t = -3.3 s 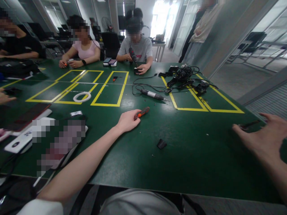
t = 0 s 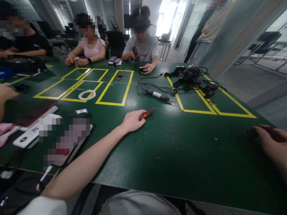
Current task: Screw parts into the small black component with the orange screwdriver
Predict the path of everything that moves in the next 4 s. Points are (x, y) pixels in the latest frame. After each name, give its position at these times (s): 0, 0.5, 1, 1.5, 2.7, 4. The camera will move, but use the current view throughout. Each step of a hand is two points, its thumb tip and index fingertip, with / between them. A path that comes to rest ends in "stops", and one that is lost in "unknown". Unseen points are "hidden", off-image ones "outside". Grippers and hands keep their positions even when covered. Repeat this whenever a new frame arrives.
right hand: (234, 131)/(240, 132) (237, 131)/(240, 130) (226, 128)/(234, 129) (192, 132)/(195, 131) (186, 134)/(187, 134) (235, 132)/(243, 139)

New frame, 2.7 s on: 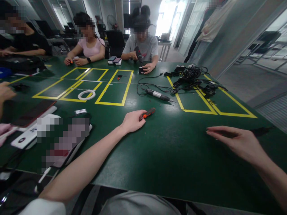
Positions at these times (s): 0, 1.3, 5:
right hand: (187, 134)/(188, 134) (236, 132)/(243, 139) (225, 130)/(251, 135)

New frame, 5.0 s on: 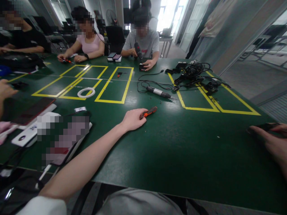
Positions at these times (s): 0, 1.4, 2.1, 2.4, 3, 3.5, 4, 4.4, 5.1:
right hand: (228, 127)/(254, 133) (228, 128)/(254, 131) (225, 122)/(258, 129) (224, 122)/(256, 126) (217, 121)/(231, 118) (128, 134)/(126, 135) (136, 131)/(134, 134) (172, 129)/(169, 128) (238, 127)/(245, 133)

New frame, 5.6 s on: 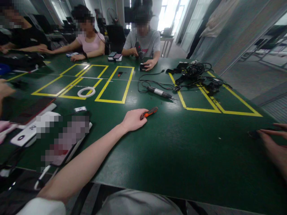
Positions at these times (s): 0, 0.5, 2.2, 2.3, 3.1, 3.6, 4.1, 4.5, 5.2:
orange and black screwdriver: (150, 112) (150, 112) (150, 113) (150, 112) (162, 106) (218, 94) (189, 106) (183, 107) (180, 107)
small black component: (259, 134) (258, 134) (247, 140) (227, 142) (160, 129) (160, 129) (159, 129) (157, 128) (156, 127)
left hand: (126, 121)/(130, 114) (126, 120)/(130, 114) (126, 120)/(131, 115) (126, 120)/(131, 114) (135, 117)/(136, 113) (131, 119)/(144, 109) (141, 138)/(144, 132) (142, 137)/(140, 130) (140, 135)/(137, 129)
right hand: (241, 133)/(246, 137) (238, 133)/(245, 138) (218, 141)/(237, 141) (201, 144)/(212, 141) (153, 115)/(152, 105) (181, 81)/(178, 81) (153, 98)/(150, 100) (148, 101)/(146, 103) (145, 103)/(145, 100)

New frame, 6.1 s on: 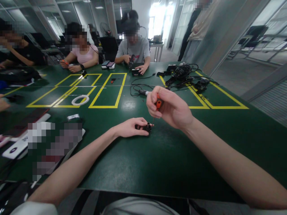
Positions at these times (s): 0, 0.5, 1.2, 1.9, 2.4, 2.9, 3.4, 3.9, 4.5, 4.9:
orange and black screwdriver: (158, 104) (161, 101) (159, 105) (157, 103) (157, 105) (155, 102) (158, 103) (159, 104) (163, 102) (166, 103)
left hand: (132, 138)/(130, 137) (128, 136)/(130, 128) (130, 137)/(129, 133) (130, 137)/(130, 130) (130, 137)/(132, 128) (134, 139)/(132, 130) (133, 138)/(132, 130) (133, 138)/(132, 130) (127, 134)/(132, 127) (132, 141)/(129, 130)
right hand: (139, 92)/(139, 105) (142, 89)/(141, 101) (140, 94)/(137, 104) (139, 93)/(141, 104) (140, 93)/(141, 101) (141, 92)/(142, 102) (142, 90)/(144, 105) (144, 88)/(144, 107) (151, 78)/(141, 102) (146, 86)/(143, 112)

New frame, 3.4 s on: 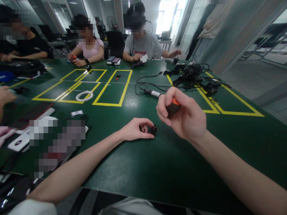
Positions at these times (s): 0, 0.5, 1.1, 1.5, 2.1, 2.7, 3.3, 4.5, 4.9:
orange and black screwdriver: (173, 107) (174, 109) (178, 106) (183, 109) (175, 104) (178, 106) stops
left hand: (137, 140)/(136, 132) (137, 140)/(136, 132) (131, 136)/(136, 128) (135, 143)/(133, 131) (135, 142)/(133, 132) (133, 140)/(134, 130) (133, 140)/(135, 128) (131, 140)/(131, 131) (132, 142)/(134, 128)
right hand: (156, 92)/(154, 109) (158, 90)/(155, 110) (168, 80)/(152, 105) (160, 87)/(154, 116) (159, 90)/(149, 107) (156, 89)/(151, 111) (158, 90)/(149, 109) (153, 92)/(148, 110) (156, 93)/(151, 103)

